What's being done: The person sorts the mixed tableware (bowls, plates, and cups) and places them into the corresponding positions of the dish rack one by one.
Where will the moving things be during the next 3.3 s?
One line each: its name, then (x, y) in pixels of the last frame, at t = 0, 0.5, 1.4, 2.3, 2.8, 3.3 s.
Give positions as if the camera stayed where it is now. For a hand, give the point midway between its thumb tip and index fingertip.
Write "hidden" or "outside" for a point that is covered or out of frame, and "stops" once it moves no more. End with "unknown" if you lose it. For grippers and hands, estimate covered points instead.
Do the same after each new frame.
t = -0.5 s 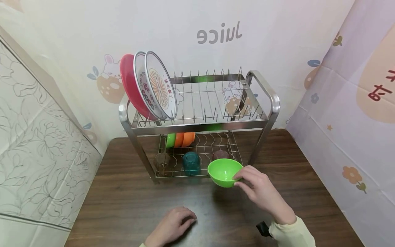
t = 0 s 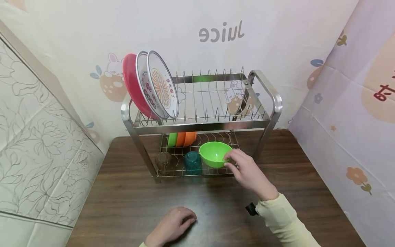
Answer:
green plastic bowl: (215, 154) (211, 142) (205, 136) stops
right hand: (231, 165) (225, 149) (217, 135) (216, 130) (215, 129) (211, 125)

